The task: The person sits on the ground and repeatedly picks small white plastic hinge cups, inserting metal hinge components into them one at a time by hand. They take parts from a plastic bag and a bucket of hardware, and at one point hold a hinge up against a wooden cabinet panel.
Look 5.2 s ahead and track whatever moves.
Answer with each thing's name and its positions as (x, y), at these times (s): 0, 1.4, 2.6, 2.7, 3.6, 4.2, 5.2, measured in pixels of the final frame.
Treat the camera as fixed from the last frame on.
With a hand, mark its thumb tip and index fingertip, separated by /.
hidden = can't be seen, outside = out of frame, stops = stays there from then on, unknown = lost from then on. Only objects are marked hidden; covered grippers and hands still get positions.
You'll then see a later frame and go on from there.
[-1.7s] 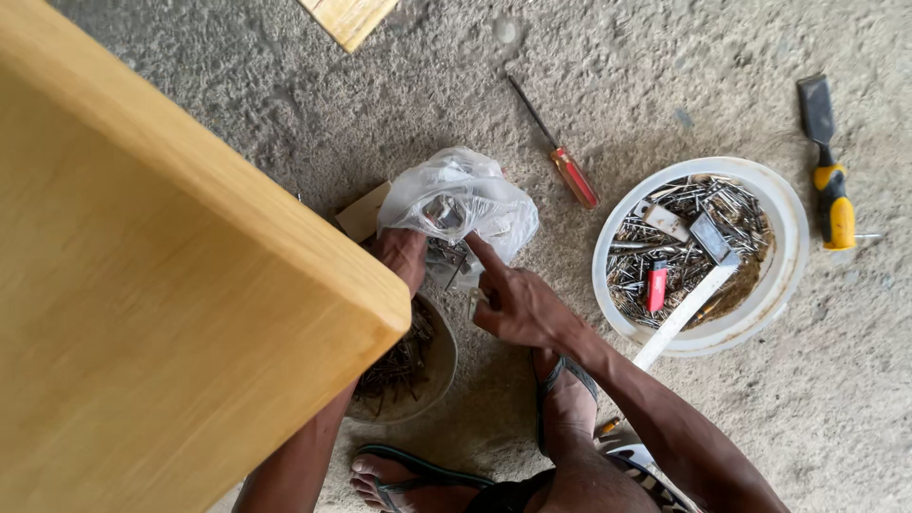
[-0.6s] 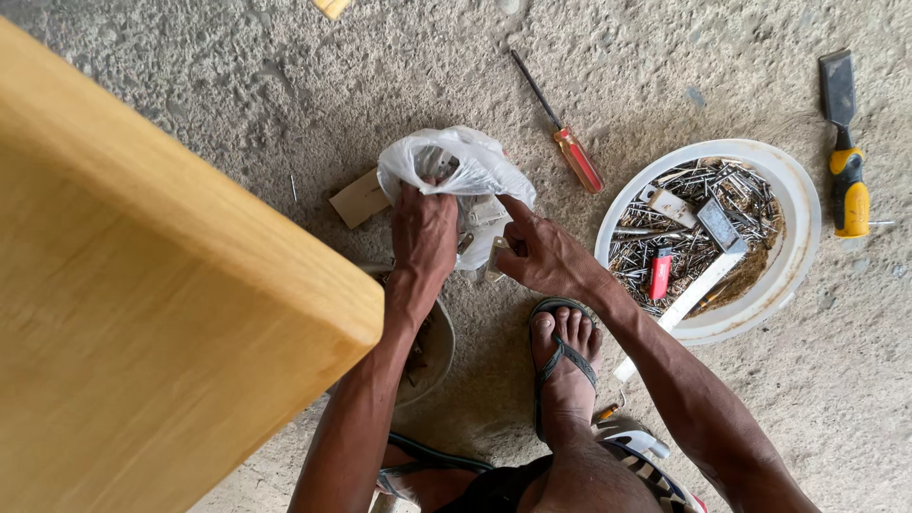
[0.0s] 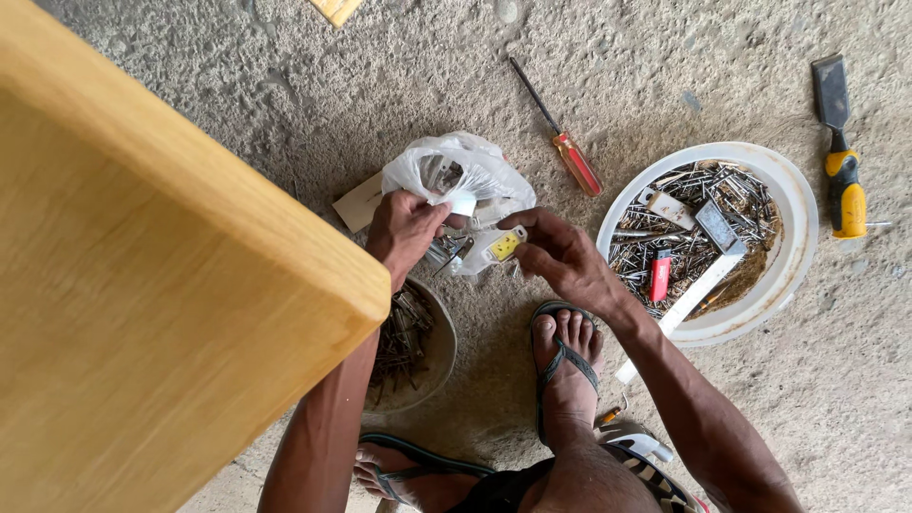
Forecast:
clear plastic bag of parts: (460, 197) (461, 201) (493, 205) (496, 201) (494, 212) stops
white plastic catch housing: (504, 245) (514, 311) (603, 303) (609, 301) (585, 307) (386, 386) (373, 398)
small grey metal plate insert: (460, 204) hidden hidden hidden hidden (390, 383) (394, 352)
left hand: (457, 197)/(462, 194) (437, 225)/(450, 210) (432, 219)/(492, 157) (438, 222)/(492, 165) (452, 248)/(467, 207) (380, 423)/(368, 368) (344, 394)/(340, 401)
right hand: (511, 245)/(495, 219) (514, 306)/(478, 255) (597, 303)/(574, 287) (606, 302)/(581, 282) (601, 308)/(569, 279) (420, 403)/(398, 360) (417, 415)/(400, 373)

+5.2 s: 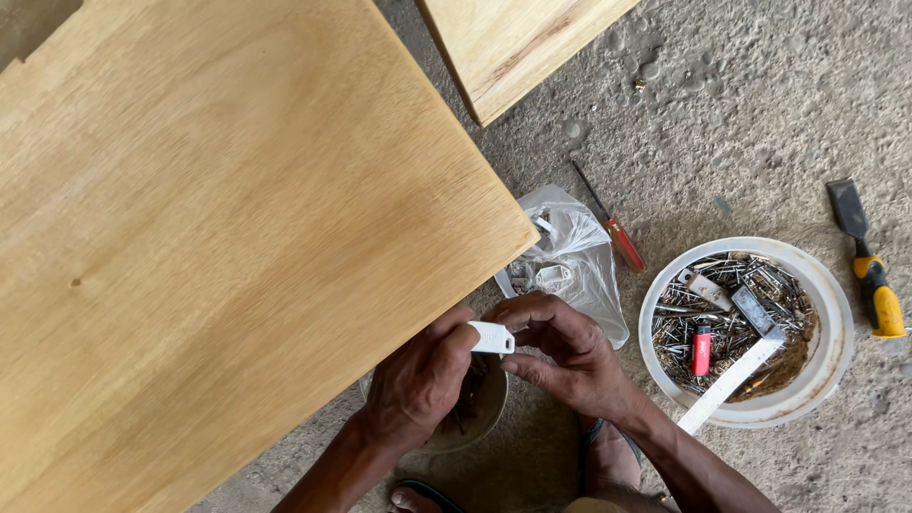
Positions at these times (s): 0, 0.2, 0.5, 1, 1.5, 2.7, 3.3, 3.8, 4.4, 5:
clear plastic bag of parts: (563, 264) (563, 264) (563, 264) (563, 264) (563, 264) (572, 284) (563, 269) stops
white plastic catch housing: (487, 338) (494, 330) (490, 326) (537, 330) (526, 339) (542, 364) (542, 364) (542, 364) (542, 364) hidden
white plastic catch housing: hidden hidden hidden hidden hidden hidden (518, 310) (514, 321) stops
small grey metal plate insert: (489, 332) (488, 330) (488, 328) (503, 334) (516, 339) (481, 345) (487, 327) (490, 331) stops
left hand: (460, 343)/(470, 331) (469, 336)/(476, 324) (481, 343)/(475, 316) (521, 345)/(525, 330) (511, 343)/(513, 335) (481, 365)/(482, 341) (478, 332)/(480, 316) (483, 336)/(490, 326) (492, 346)/(497, 330) (473, 331)/(474, 317)
right hand: (511, 364)/(504, 328) (513, 354)/(507, 325) (511, 347)/(501, 328) (547, 338)/(542, 347) (533, 341)/(537, 353) (553, 266)/(551, 252) (545, 309)/(526, 288) (535, 320)/(521, 325) (522, 358)/(511, 324) (518, 357)/(519, 319)

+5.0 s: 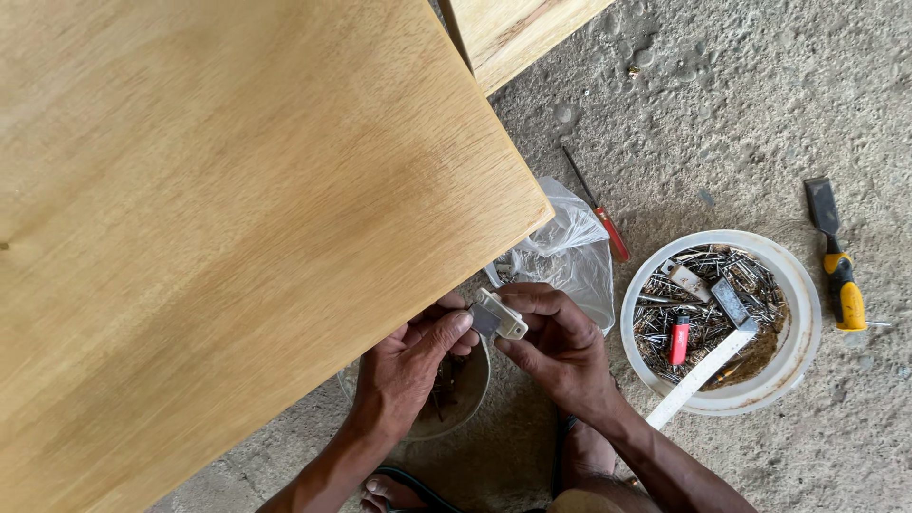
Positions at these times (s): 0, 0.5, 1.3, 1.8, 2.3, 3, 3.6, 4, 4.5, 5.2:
white plastic catch housing: (500, 315) (494, 323) (491, 322) (488, 332) (492, 336) (517, 358) (514, 342) (506, 332) (508, 342) (509, 333)
small grey metal plate insert: (483, 321) (490, 326) (491, 324) (488, 332) (493, 339) (503, 341) (512, 343) (501, 333) (502, 344) (493, 348)
left hand: (460, 319)/(460, 304) (474, 332)/(471, 324) (488, 340)/(482, 301) (486, 350)/(473, 325) (493, 356)/(477, 336) (501, 372)/(501, 335) (506, 363)/(498, 331) (489, 353)/(491, 326) (489, 356)/(482, 356) (476, 356)/(473, 355)
right hand: (506, 347)/(509, 307) (502, 358)/(503, 320) (512, 343)/(498, 307) (510, 355)/(493, 315) (508, 346)/(494, 321) (535, 360)/(524, 344) (529, 367)/(517, 322) (518, 353)/(513, 329) (517, 359)/(515, 342) (522, 345)/(519, 339)

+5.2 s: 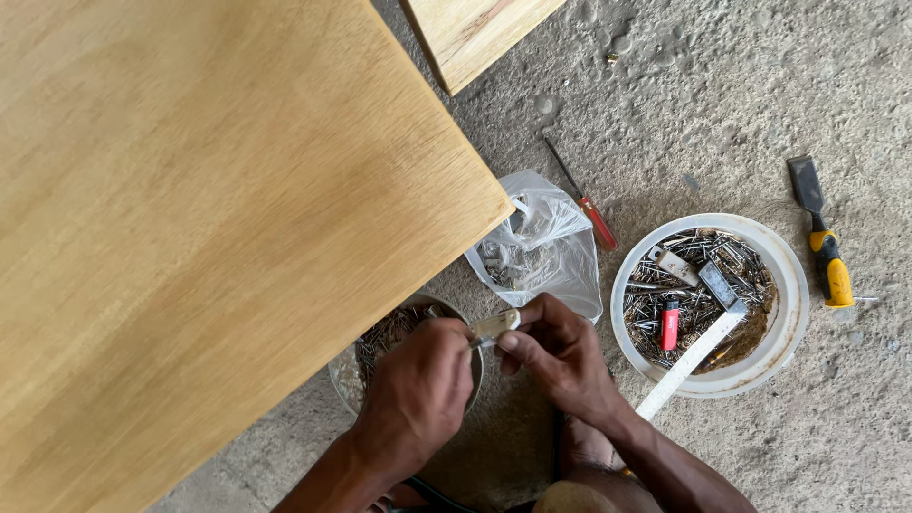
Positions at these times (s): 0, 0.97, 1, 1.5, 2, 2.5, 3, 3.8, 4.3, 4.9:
white plastic catch housing: (494, 326) (526, 325) (527, 324) (505, 315) (502, 329) (495, 334) (490, 342) (477, 341) (488, 340) (486, 329)
small grey metal plate insert: (477, 342) (412, 310) (419, 315) (471, 320) (492, 338) (492, 337) (487, 344) hidden hidden (480, 327)
left hand: (461, 351)/(458, 350) (431, 318)/(439, 310) (439, 326)/(443, 317) (465, 337)/(458, 337) (479, 358)/(473, 343) (484, 355)/(474, 348) (473, 355)/(468, 357) (481, 351)/(468, 353) (489, 352)/(473, 341) (475, 345)/(482, 347)
right hand: (507, 338)/(505, 332) (503, 330)/(498, 334) (504, 327)/(498, 330) (518, 329)/(496, 306) (521, 354)/(499, 315) (512, 356)/(506, 323) (502, 366)/(493, 332) (501, 353)/(485, 323) (501, 340)/(494, 332) (506, 333)/(486, 309)

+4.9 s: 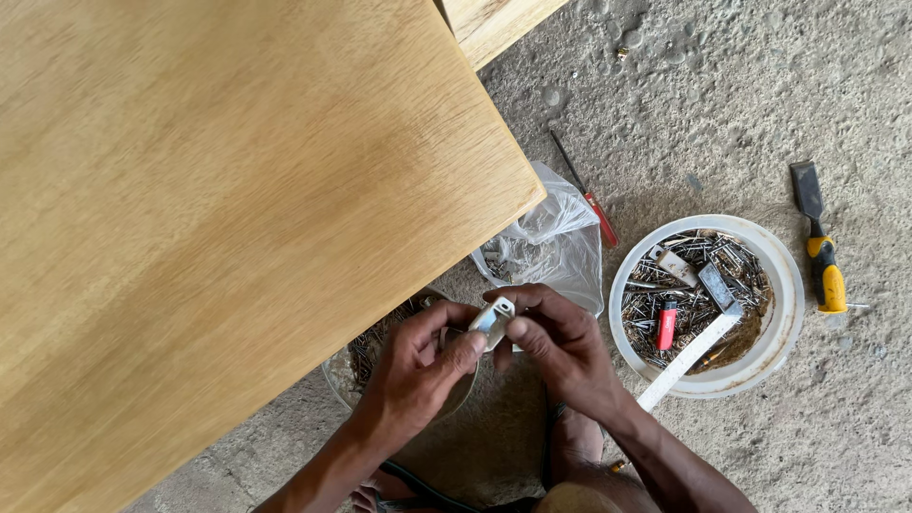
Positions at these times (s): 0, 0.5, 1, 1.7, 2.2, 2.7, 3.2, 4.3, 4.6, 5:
white plastic catch housing: (492, 323) (500, 329) (500, 330) (516, 298) (482, 350) (487, 343) (482, 340) (497, 299) (490, 317) (492, 330)
small grey metal plate insert: (486, 322) hidden hidden (444, 302) (430, 312) (453, 324) (471, 319) (507, 289) (487, 319) (492, 331)
left hand: (481, 340)/(487, 343) (496, 344)/(498, 317) (493, 354)/(490, 340) (442, 313)/(454, 279) (426, 317)/(441, 292) (453, 337)/(454, 303) (466, 339)/(461, 324) (492, 317)/(505, 286) (489, 345)/(491, 313) (497, 353)/(497, 324)
right hand: (514, 328)/(492, 303) (531, 328)/(503, 287) (524, 342)/(497, 303) (537, 310)/(513, 284) (498, 359)/(477, 337) (503, 356)/(482, 334) (497, 359)/(479, 330) (513, 319)/(502, 287) (504, 342)/(493, 314) (509, 356)/(495, 324)

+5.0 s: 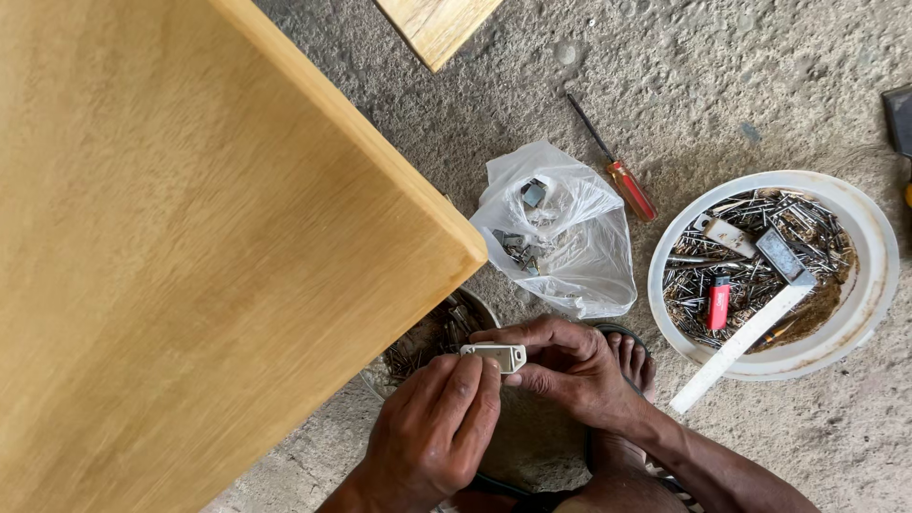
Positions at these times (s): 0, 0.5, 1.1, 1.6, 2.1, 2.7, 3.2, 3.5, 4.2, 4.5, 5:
white plastic catch housing: (493, 358) (509, 356) (499, 352) (505, 346) (496, 369) (506, 370) (501, 356) (502, 357) (498, 350) (499, 350) (494, 361)
left hand: (495, 392)/(491, 360) (505, 380)/(494, 363) (507, 369)/(495, 367) (500, 370)/(490, 338) (492, 394)/(488, 362) (491, 382)/(491, 354) (489, 378)/(484, 346) (495, 382)/(487, 344) (481, 369)/(487, 332) (482, 371)/(486, 327) (489, 382)/(482, 349)
right hand: (518, 380)/(501, 344) (525, 378)/(510, 342) (516, 370)/(497, 335) (521, 350)/(515, 335) (512, 375)/(504, 357) (517, 374)/(519, 357) (519, 368)/(516, 347) (520, 372)/(517, 348) (526, 364)/(503, 331) (521, 373)/(506, 330) (516, 379)/(498, 337)

